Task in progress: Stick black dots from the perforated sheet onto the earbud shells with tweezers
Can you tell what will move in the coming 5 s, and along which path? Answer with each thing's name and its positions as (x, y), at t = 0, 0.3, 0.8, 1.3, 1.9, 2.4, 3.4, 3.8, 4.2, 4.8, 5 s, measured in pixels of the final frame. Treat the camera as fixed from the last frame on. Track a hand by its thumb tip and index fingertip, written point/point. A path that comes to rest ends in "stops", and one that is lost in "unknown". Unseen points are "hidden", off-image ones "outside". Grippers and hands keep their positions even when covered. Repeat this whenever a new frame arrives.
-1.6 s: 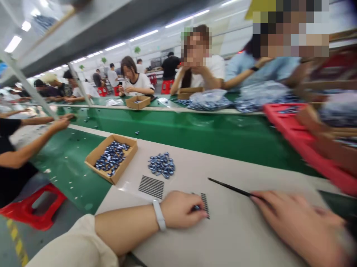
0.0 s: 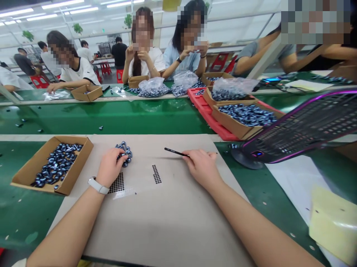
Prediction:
black tweezers: (180, 153) (187, 146) (192, 186) (194, 200) (196, 202) (193, 205) (202, 217) (202, 217) (202, 217) (197, 216) (197, 214)
blue earbud shell: hidden (135, 163) (152, 184) (150, 187) (155, 185) (156, 187) (154, 188) stops
left hand: (125, 154)/(124, 154) (140, 163)/(138, 162) (157, 189)/(158, 179) (160, 191)/(152, 186) (159, 191)/(154, 184) (160, 195)/(158, 183) (161, 195)/(156, 185) (161, 196)/(156, 186) (160, 194)/(155, 184) stops
right hand: (184, 155)/(181, 156) (183, 154)/(185, 152) (170, 181)/(173, 180) (166, 194)/(166, 190) (167, 191)/(166, 189) (163, 197)/(163, 196) (170, 200)/(167, 199) stops

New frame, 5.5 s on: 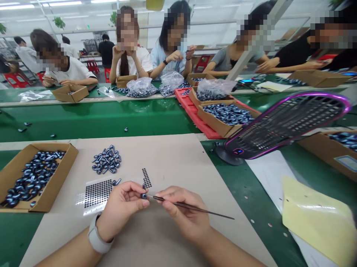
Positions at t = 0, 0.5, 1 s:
black tweezers: (191, 207) (189, 219) (184, 198)
right hand: (164, 202)/(163, 204) (159, 208)/(156, 206) (160, 198)/(160, 198)

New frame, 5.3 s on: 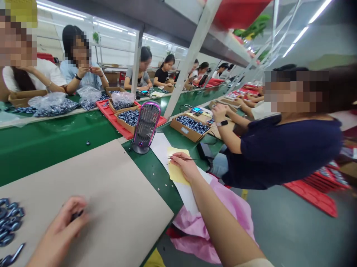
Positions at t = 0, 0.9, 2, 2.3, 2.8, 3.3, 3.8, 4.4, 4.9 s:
black tweezers: (181, 158) (182, 163) (178, 164) (97, 184) (82, 194) (89, 195) (87, 197) (90, 195) (88, 205)
blue earbud shell: hidden hidden (63, 213) (45, 225) (67, 243) (74, 230) (74, 230) (74, 226) (72, 228)
right hand: (172, 153)/(170, 154) (171, 161)/(172, 160) (160, 160)/(160, 157) (79, 197)/(83, 193) (62, 214)/(77, 206) (71, 217)/(84, 211) (68, 218)/(83, 212) (75, 205)/(86, 202) (72, 216)/(82, 212)

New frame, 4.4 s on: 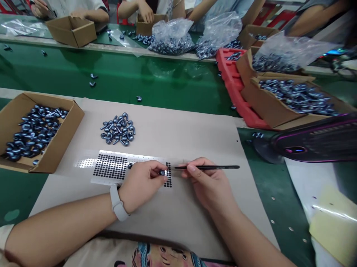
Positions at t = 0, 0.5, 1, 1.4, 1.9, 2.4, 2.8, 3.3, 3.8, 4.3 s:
black tweezers: (205, 168) (203, 177) (202, 176) (202, 176) (202, 176) (203, 176) (203, 177) (208, 217) (209, 211) (208, 207)
right hand: (188, 166)/(188, 167) (183, 173)/(185, 174) (181, 173)/(183, 175) (181, 173)/(183, 175) (181, 173)/(184, 175) (182, 173)/(184, 174) (181, 173)/(183, 175) (178, 189)/(179, 191) (176, 188)/(179, 194) (176, 188)/(180, 194)

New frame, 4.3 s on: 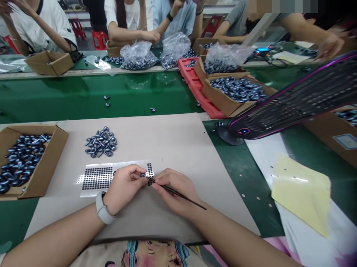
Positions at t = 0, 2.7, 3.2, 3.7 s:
black tweezers: (178, 194) hidden (162, 169) (166, 170)
blue earbud shell: (143, 174) hidden (93, 149) hidden

